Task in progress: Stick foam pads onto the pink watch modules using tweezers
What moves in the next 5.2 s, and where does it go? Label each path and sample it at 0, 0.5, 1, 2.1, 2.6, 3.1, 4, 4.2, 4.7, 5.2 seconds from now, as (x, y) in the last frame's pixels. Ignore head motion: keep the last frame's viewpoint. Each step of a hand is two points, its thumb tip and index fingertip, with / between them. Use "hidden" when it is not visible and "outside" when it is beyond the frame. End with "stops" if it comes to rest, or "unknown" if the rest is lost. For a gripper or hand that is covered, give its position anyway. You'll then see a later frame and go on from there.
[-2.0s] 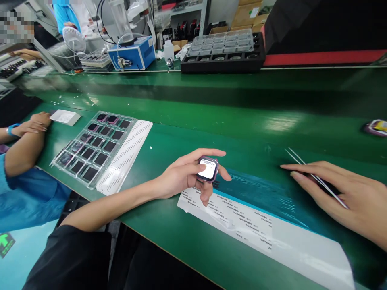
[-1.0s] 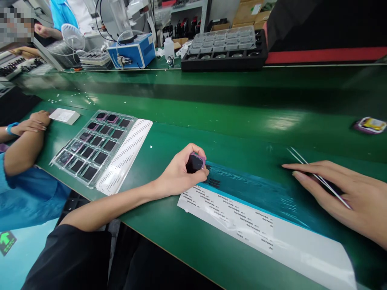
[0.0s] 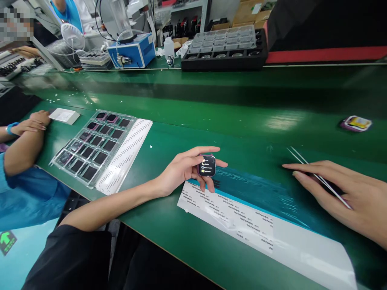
left hand: (206, 157)/(221, 151) (218, 164)/(221, 155) (218, 177)/(225, 157) (216, 170)/(228, 158) (224, 181)/(218, 162) (215, 165)/(215, 154) (206, 145)/(219, 159) (214, 168)/(223, 158) (208, 167)/(226, 155) (215, 178)/(228, 151)

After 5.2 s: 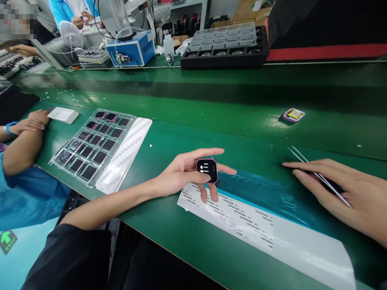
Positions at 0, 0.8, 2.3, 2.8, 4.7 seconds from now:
pink smartwatch module with dark screen: (207, 170) (207, 170) (206, 171) (206, 171) (183, 145)
metal tweezers: (319, 176) (319, 176) (319, 177) (319, 176) (325, 164)
left hand: (215, 177)/(228, 150) (212, 170)/(230, 150) (212, 169)/(229, 149) (210, 167)/(230, 150) (192, 153)/(196, 132)
right hand: (296, 178)/(283, 168) (294, 178)/(281, 168) (297, 180)/(285, 168) (298, 180)/(285, 168) (298, 161)/(287, 156)

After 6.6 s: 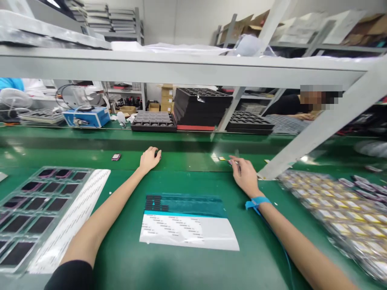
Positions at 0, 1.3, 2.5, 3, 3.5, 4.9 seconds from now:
pink smartwatch module with dark screen: (156, 153) (151, 162) stops
open pink watch module with yellow battery: (233, 162) (170, 211) (169, 212) (171, 214) (172, 218) (172, 218)
metal tweezers: (237, 164) (192, 208) stops
left hand: (162, 154)/(159, 151) (177, 210)/(177, 211) (173, 214)/(170, 213) (174, 214)/(177, 213) (182, 218)/(180, 220) (185, 218)/(179, 219)
right hand: (224, 165)/(226, 159) (187, 218)/(174, 208) (185, 219)/(179, 210) (192, 219)/(180, 212) (188, 215)/(180, 211) (188, 212)/(182, 207)

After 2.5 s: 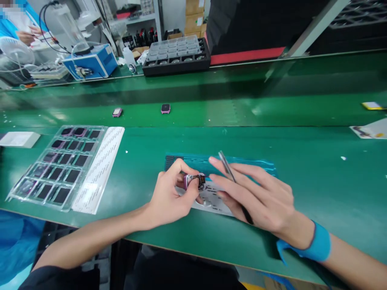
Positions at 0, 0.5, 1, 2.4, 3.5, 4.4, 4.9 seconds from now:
open pink watch module with yellow battery: (194, 181) (197, 184) (198, 190) (198, 188) (199, 187) (199, 187) (202, 186)
metal tweezers: (233, 180) (228, 181) (229, 181) (227, 176) (231, 180) (228, 182) (233, 188)
left hand: (198, 180)/(194, 180) (201, 182)/(205, 180) (213, 190)/(209, 189) (218, 189)/(207, 186) (210, 192)/(207, 181) (205, 188)/(206, 182) (198, 190)/(211, 183)
right hand: (217, 188)/(208, 177) (229, 190)/(210, 180) (220, 183)/(210, 178) (221, 179)/(212, 173) (230, 186)/(211, 177) (219, 184)/(211, 176) (213, 186)/(212, 188)

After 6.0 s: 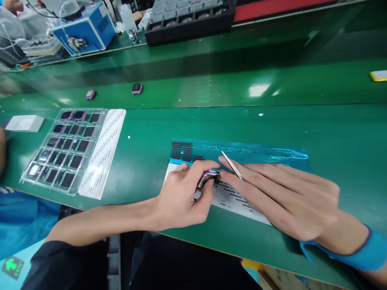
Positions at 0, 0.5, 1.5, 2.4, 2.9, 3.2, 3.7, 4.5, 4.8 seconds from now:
open pink watch module with yellow battery: (207, 178) (206, 175) (212, 191) (212, 177) (210, 185) (211, 189) (213, 185) (216, 189) (231, 218)
metal tweezers: (239, 176) (239, 175) (264, 201) (244, 176) (242, 184) (258, 193) (260, 190) (304, 178) (323, 150)
left hand: (209, 178)/(222, 171) (211, 177)/(216, 170) (219, 189)/(220, 190) (212, 177)/(220, 174) (215, 183)/(215, 186) (214, 188)/(215, 193) (218, 191)/(225, 178) (234, 187)/(226, 191) (233, 216)/(225, 212)
right hand: (250, 191)/(223, 176) (238, 183)/(217, 174) (237, 189)/(221, 180) (241, 186)/(226, 177) (234, 193)/(220, 180) (232, 180)/(224, 179) (227, 183)/(225, 183) (249, 165)/(236, 159) (276, 148)/(271, 178)

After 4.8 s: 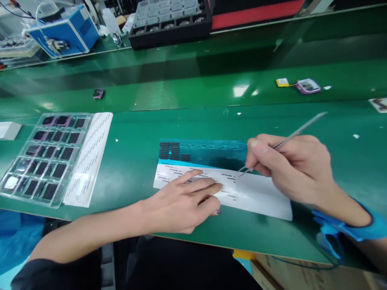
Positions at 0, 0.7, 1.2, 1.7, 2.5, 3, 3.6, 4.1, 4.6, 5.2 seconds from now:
open pink watch module with yellow battery: (217, 211) (221, 210) (221, 207) (219, 200) (203, 181) (207, 182) (208, 186) stops
metal tweezers: (283, 143) (250, 148) (247, 148) (256, 138) (232, 151) (233, 147) (227, 148) (225, 148) (225, 149) (233, 151)
small white-backed foam pad: hidden (227, 176) (228, 177) (230, 165) (203, 187) (204, 181) (205, 181) (202, 183) (204, 182) hidden
left hand: (218, 210)/(212, 206) (215, 205)/(209, 207) (217, 205)/(209, 204) (216, 199)/(212, 198) (214, 199)/(215, 174) (217, 200)/(206, 179) (216, 204)/(208, 183) (217, 203)/(209, 183) (216, 206)/(209, 185) (204, 191)/(210, 185)
right hand: (247, 143)/(247, 170) (233, 147)/(240, 168) (227, 150)/(237, 170) (247, 134)/(242, 155) (214, 152)/(219, 173) (212, 152)/(214, 171) (208, 153)/(212, 171) (207, 153)/(211, 171) (205, 154)/(211, 172) (210, 158)/(213, 175)

